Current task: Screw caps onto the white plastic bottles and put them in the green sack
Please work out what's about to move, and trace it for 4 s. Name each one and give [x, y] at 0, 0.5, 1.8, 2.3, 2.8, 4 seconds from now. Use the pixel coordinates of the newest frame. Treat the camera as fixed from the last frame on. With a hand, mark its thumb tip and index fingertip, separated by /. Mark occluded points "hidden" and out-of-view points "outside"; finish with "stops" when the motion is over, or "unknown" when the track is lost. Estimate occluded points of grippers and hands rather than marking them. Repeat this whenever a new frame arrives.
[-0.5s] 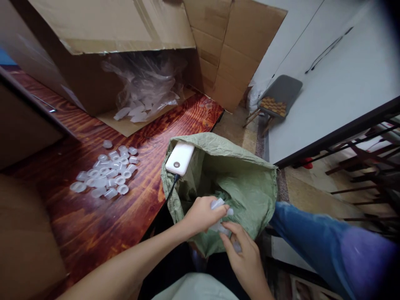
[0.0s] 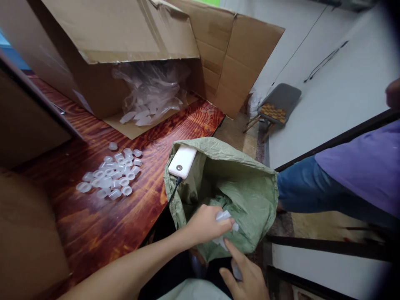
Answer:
bunch of white plastic bottles: [224, 220] [226, 228] [228, 226] [228, 233] outside [240, 286]
small white plastic bottle: [236, 269] [244, 276] hidden [241, 243] [225, 229] hidden
left hand: [231, 222]/[219, 227] [235, 229]/[221, 233] [236, 228]/[229, 227] [239, 240]/[230, 239] outside outside/[231, 287]
right hand: [223, 264]/[222, 242] [230, 266]/[228, 249] unknown

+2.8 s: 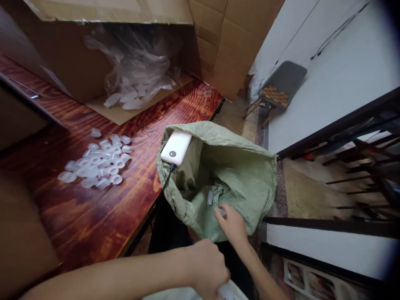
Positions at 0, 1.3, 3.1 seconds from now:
bunch of white plastic bottles: [227, 292] [236, 266] [233, 246]
left hand: outside/[216, 279] [234, 286]/[227, 267] [229, 263]/[229, 254]

